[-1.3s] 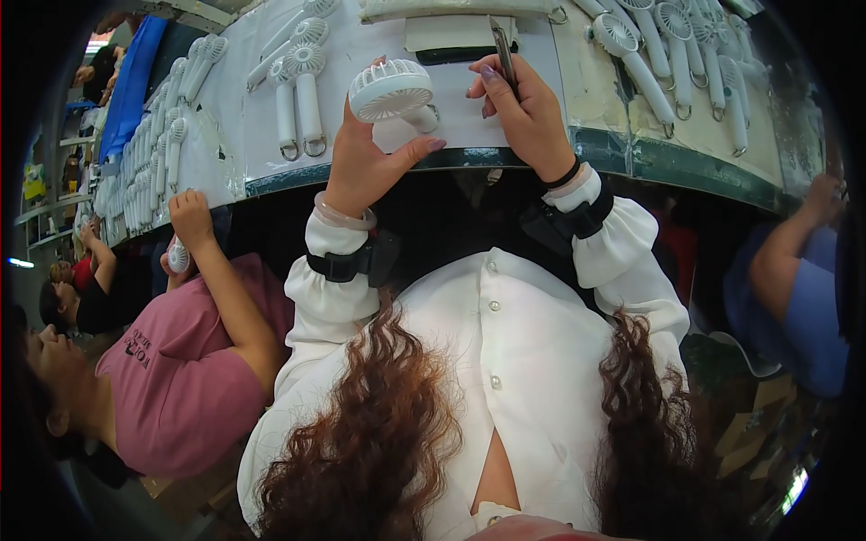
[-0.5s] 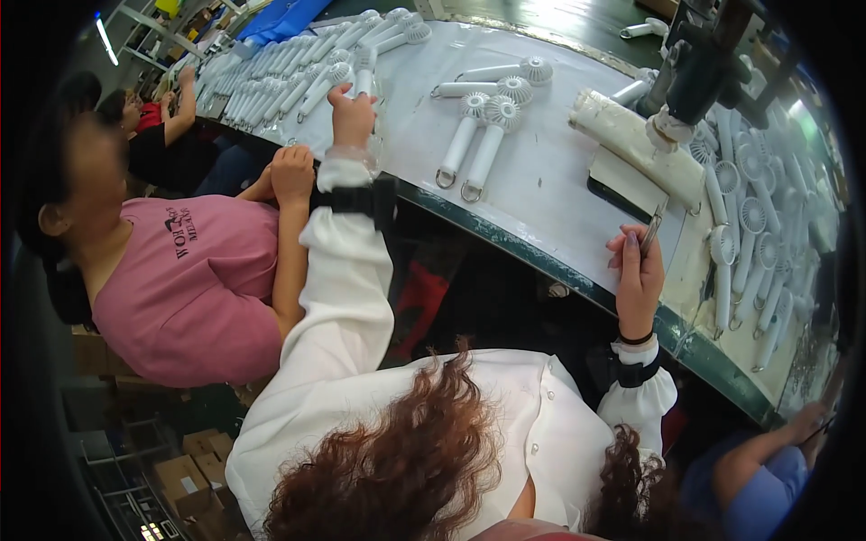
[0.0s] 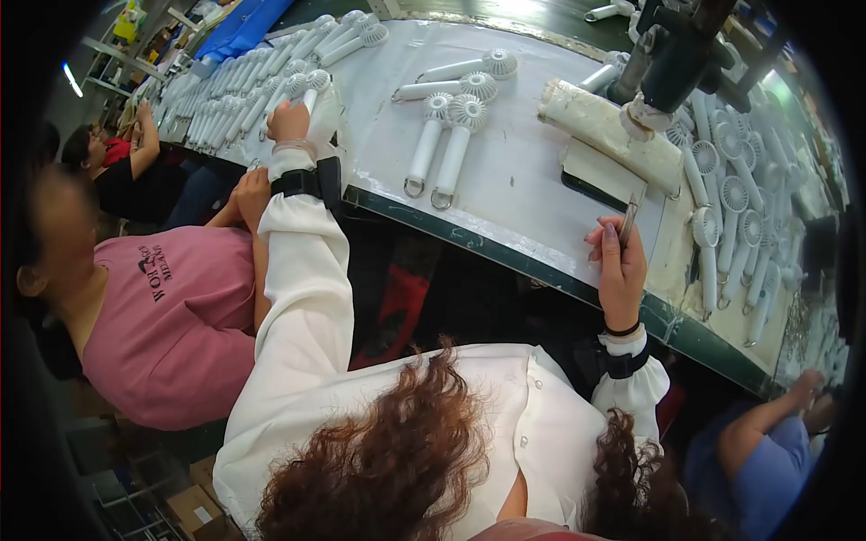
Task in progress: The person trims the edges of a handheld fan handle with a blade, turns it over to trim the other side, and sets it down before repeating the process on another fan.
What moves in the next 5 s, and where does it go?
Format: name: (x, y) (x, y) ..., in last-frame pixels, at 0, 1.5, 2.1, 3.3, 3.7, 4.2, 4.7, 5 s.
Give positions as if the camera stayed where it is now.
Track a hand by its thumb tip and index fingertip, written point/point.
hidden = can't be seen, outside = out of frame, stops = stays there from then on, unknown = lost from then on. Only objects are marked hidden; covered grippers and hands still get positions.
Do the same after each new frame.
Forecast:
metal utility knife: (626, 227) (609, 221) (637, 218) (646, 222) (644, 222) (645, 223) (606, 213) (580, 206)
white handheld fan: (456, 146) (561, 190) (561, 223) (576, 215) (569, 217) (592, 237) (528, 217) (519, 278)
left hand: (301, 103)/(290, 100) (566, 194)/(573, 187) (580, 238)/(585, 202) (599, 246)/(603, 204) (585, 259)/(602, 201) (577, 258)/(588, 203) (547, 236)/(553, 218) (526, 265)/(543, 259)
right hand: (610, 232)/(600, 224) (593, 233)/(581, 226) (614, 228)/(604, 217) (628, 225)/(615, 211) (625, 225)/(613, 213) (624, 227)/(613, 214) (597, 228)/(586, 215) (575, 229)/(570, 217)

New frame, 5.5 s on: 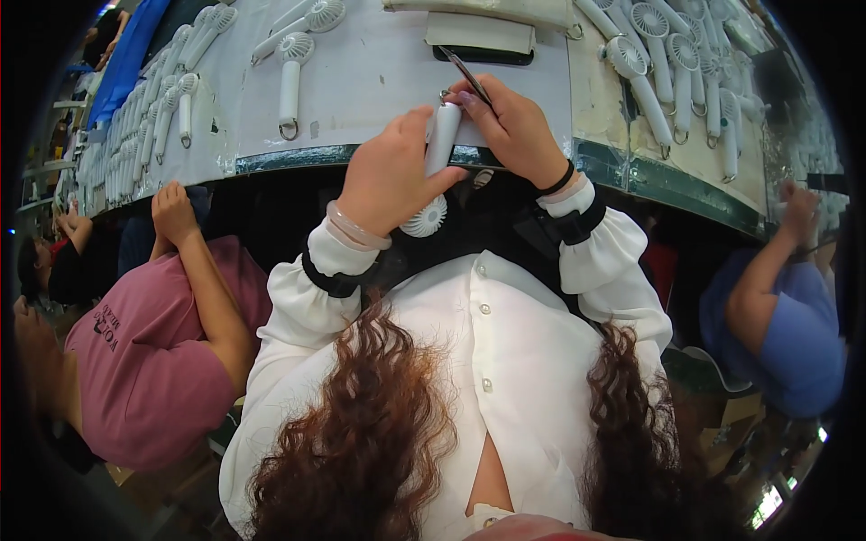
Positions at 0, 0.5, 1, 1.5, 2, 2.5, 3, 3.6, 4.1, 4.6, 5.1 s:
metal utility knife: (467, 76) (523, 70) (545, 75) (482, 76) (488, 118) (462, 95) (428, 101) (424, 104) (424, 104) (430, 101) (443, 92)
white handheld fan: (437, 157) (338, 131) (422, 109) (370, 135) (403, 143) (409, 141) (395, 145) stops
left hand: (443, 162)/(428, 115) (319, 90)/(340, 86) (405, 58)/(436, 67) (355, 86)/(399, 85) (401, 100)/(415, 104) (421, 126)/(402, 100) (406, 131)/(389, 104) (406, 131)/(391, 105) (405, 126)/(393, 101) (404, 128)/(394, 103) (410, 133)/(396, 106)
right hand: (468, 99)/(460, 91) (515, 88)/(501, 87) (529, 75)/(507, 77) (473, 95)/(452, 99) (479, 147)/(464, 154) (487, 112)/(466, 84) (478, 128)/(438, 97) (476, 128)/(434, 102) (474, 134)/(433, 105) (479, 128)/(441, 97) (475, 113)/(448, 87)

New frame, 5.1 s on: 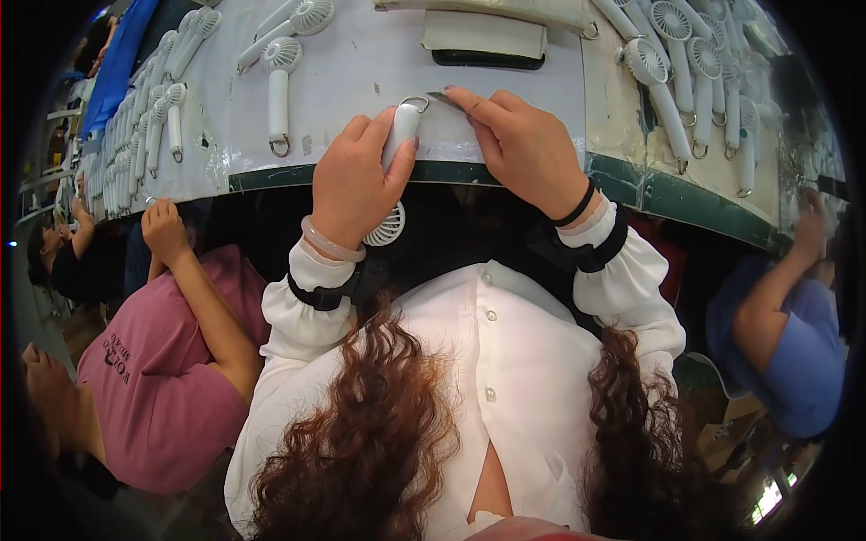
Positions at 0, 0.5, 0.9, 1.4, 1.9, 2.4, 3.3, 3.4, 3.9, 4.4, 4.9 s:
metal utility knife: (447, 100) (461, 97) (438, 118) (436, 120) (444, 113) (464, 72) (506, 64) (507, 66) (517, 64) stops
white handheld fan: (398, 160) (401, 160) (401, 162) (401, 161) (398, 162) (389, 184) (399, 66) (421, 49) (416, 66) (410, 65) (421, 70)
left hand: (411, 145)/(396, 114) (413, 149)/(399, 117) (414, 151)/(399, 117) (414, 149)/(400, 116) (410, 144)/(398, 115) (398, 133)/(437, 110) (438, 87)/(429, 81) (447, 81)/(428, 69) (444, 91)/(422, 82) (446, 96)/(417, 81) (452, 136)/(400, 98)
right hand: (481, 123)/(452, 94) (503, 125)/(474, 96) (488, 148)/(450, 118) (488, 147)/(447, 121) (496, 144)/(456, 109) (468, 106)/(458, 60) (497, 85)/(485, 63) (499, 88)/(489, 66) (507, 87)/(497, 64) unknown

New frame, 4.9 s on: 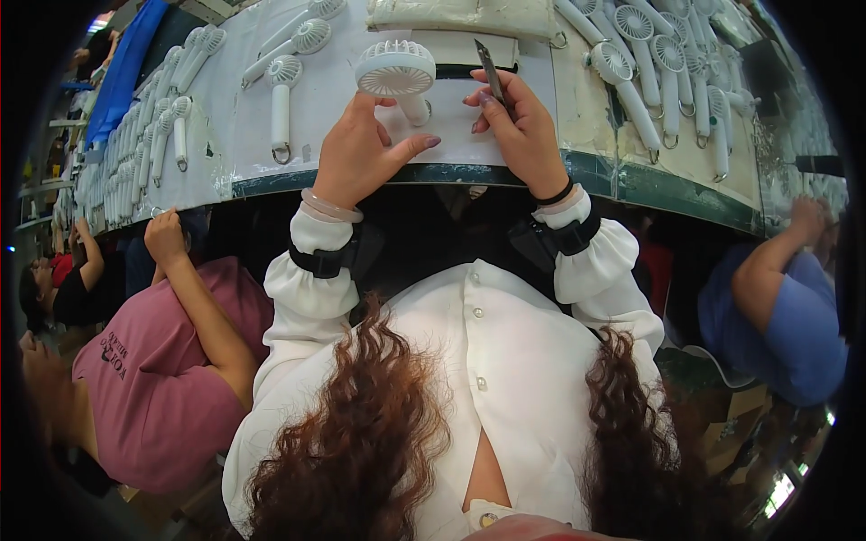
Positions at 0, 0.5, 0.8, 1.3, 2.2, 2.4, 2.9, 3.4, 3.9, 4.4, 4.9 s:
metal utility knife: (491, 74) (508, 91) (504, 78) (500, 79) (488, 81) (489, 83) (473, 88) (498, 70) (491, 70) stops
white handheld fan: (402, 81) (395, 94) (217, 94) (195, 125) (180, 136) stops
white handheld fan: (281, 105) (281, 105) (281, 105) (281, 105) (281, 105) (276, 99) (338, 77) (395, 88) (412, 104) (400, 90) (410, 95)
left hand: (433, 141)/(385, 110) (423, 117)/(400, 89) (231, 109)/(221, 104) (199, 133)/(195, 124) (254, 106)/(249, 102) (286, 106)/(272, 102) (342, 90)/(364, 66) (419, 127)/(428, 97) (432, 143)/(431, 115) (425, 130)/(416, 103) (432, 128)/(422, 105)
right hand: (484, 94)/(474, 74) (495, 111)/(488, 89) (494, 100)/(484, 77) (491, 103)/(481, 80) (483, 104)/(472, 82) (483, 106)/(472, 83) (471, 115)/(459, 101) (482, 93)/(472, 89) (478, 93)/(466, 88) (476, 95)/(465, 89) unknown

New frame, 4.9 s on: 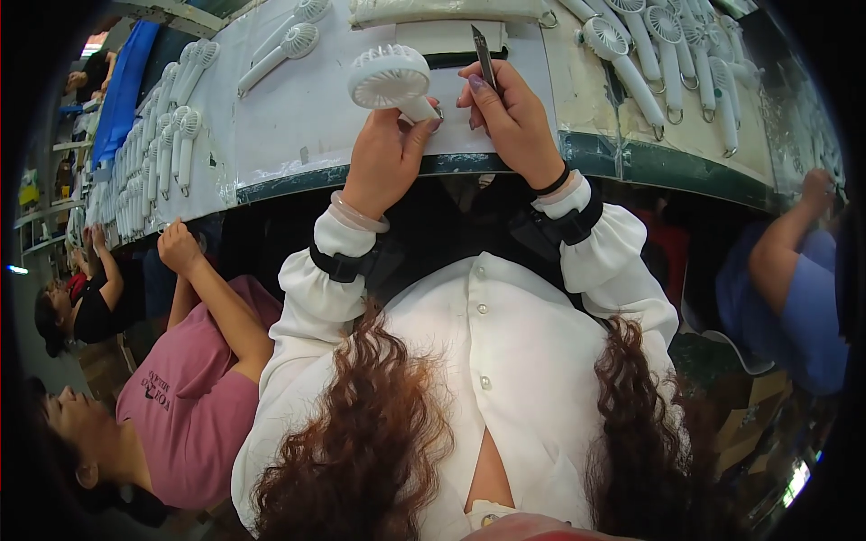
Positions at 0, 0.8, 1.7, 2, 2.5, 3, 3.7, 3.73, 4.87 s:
metal utility knife: (481, 61) (480, 62) (452, 73) (458, 69) (437, 88) (426, 102) (419, 105) (419, 106) (402, 136)
white handheld fan: (401, 89) (420, 92) (461, 159) (449, 169) (392, 187) (393, 181) (387, 184) (386, 183) (380, 184)
left hand: (429, 121)/(418, 99) (434, 130)/(414, 97) (420, 152)/(435, 133) (441, 165)/(441, 138) (410, 159)/(356, 107) (410, 158)/(381, 89) (401, 182)/(380, 139) (400, 181)/(380, 138) (393, 178)/(376, 140)

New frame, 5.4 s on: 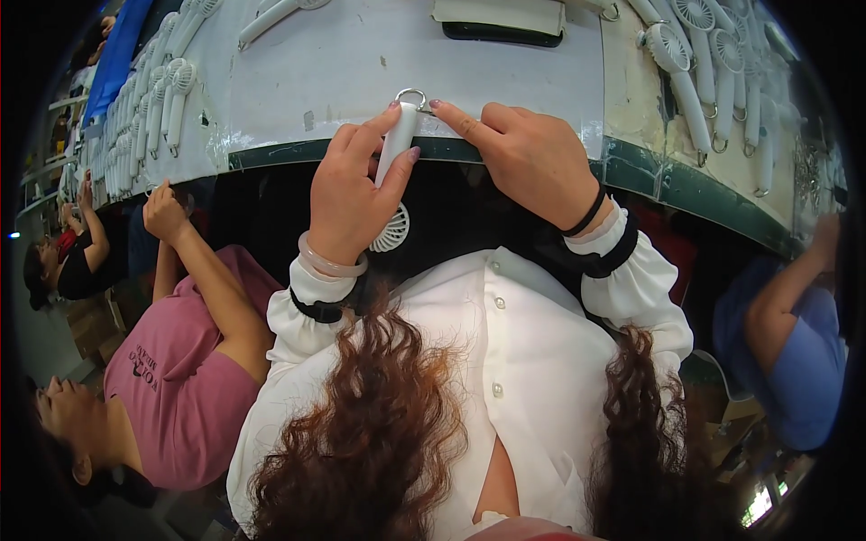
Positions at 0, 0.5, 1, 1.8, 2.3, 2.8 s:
metal utility knife: (429, 112) (429, 112) (427, 110) (426, 110) (444, 88) (453, 103)
right hand: (492, 139)/(438, 106) (492, 139)/(437, 105) (491, 139)/(435, 108) (488, 137)/(433, 107) (498, 125)/(451, 84) (504, 122)/(464, 93)

